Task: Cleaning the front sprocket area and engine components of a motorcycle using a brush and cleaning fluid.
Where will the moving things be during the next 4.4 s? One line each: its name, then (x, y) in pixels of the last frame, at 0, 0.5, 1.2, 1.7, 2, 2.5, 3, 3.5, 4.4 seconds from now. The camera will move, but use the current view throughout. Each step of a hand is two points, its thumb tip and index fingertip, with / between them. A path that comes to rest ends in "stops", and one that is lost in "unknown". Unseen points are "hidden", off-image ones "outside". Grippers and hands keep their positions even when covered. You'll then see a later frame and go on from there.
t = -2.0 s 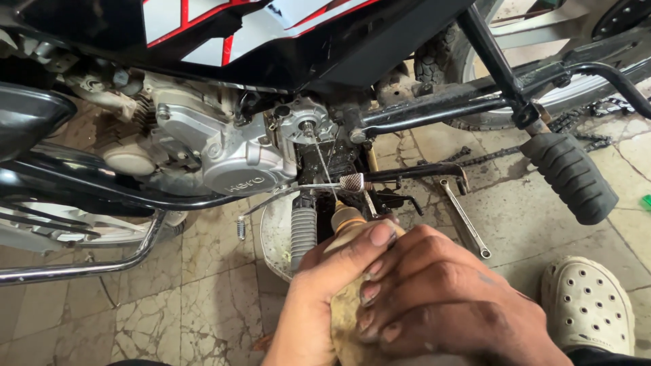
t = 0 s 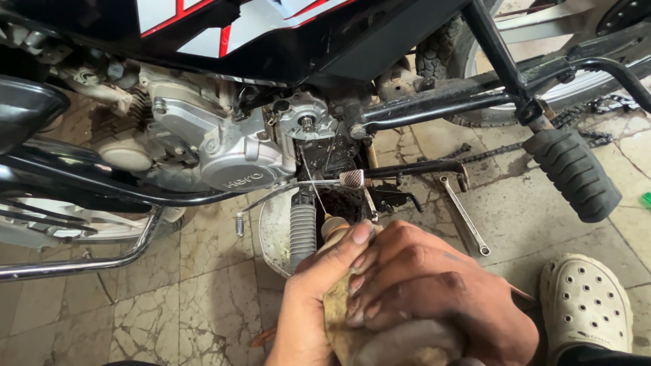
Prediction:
yellowish squeeze bottle with nozzle: (348, 295) (353, 290) (345, 283) (348, 282) (337, 284) (353, 287) (349, 289) stops
left hand: (360, 227)/(358, 254) (370, 223)/(371, 238) (364, 222)/(359, 253) (372, 223)/(362, 254) (355, 224)/(378, 240) (379, 234)/(402, 230) (377, 237)/(395, 234) (377, 224)/(372, 263) (370, 224)/(370, 247)
right hand: (427, 327)/(399, 290) (412, 352)/(380, 299) (397, 357)/(375, 312) (394, 359)/(383, 312) (364, 361)/(361, 318) outside/(388, 341) (376, 355)/(391, 334) (391, 349)/(398, 331) (409, 356)/(381, 314)

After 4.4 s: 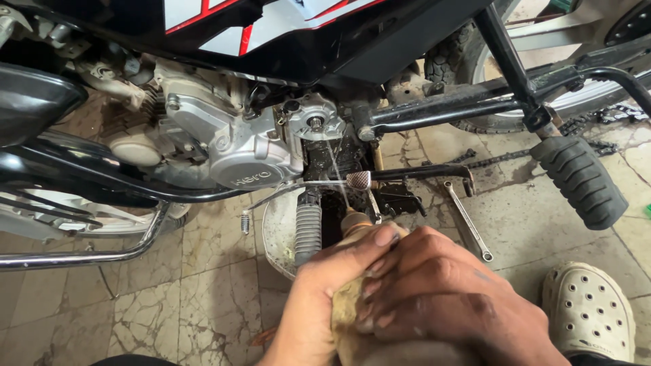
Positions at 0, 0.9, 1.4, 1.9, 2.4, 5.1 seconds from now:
yellowish squeeze bottle with nozzle: (353, 290) (337, 304) (359, 306) (368, 310) (316, 306) hidden
left hand: (377, 227)/(376, 251) (355, 246)/(371, 252) (381, 239)/(392, 239) (398, 241)/(390, 264) (353, 250)/(348, 269) unknown
right hand: (418, 358)/(390, 316) outside/(388, 340) outside/(412, 363) outside outside outside

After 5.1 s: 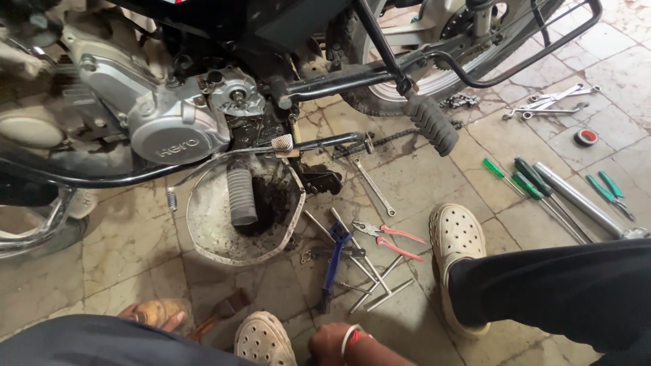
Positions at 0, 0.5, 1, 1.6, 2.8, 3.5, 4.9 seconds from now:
dark grey rag: hidden hidden (183, 297) (215, 242) (290, 323) stops
blue plastic-handled tool: (335, 260) (335, 260) (335, 260) (335, 260) (335, 260) (324, 259) (283, 286)
right hand: (312, 361)/(322, 355) (300, 364)/(312, 360) (220, 284)/(203, 254) (274, 213)/(250, 205) (307, 313)/(307, 286) (327, 266)/(337, 265) (380, 217)/(392, 213)

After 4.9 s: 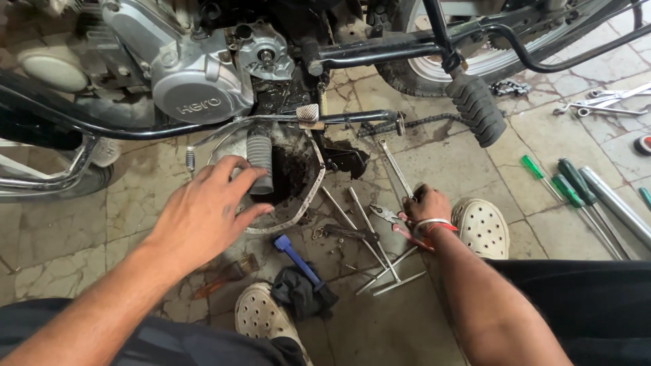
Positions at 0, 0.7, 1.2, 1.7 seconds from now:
long silver combination wrench: (398, 171) (462, 153) (472, 156) (472, 156)
left hand: (266, 213)/(262, 171) (265, 196)/(260, 167) stops
right hand: (405, 200)/(417, 197) (464, 172)/(471, 183) (379, 256)/(386, 241) (416, 214)/(428, 201)

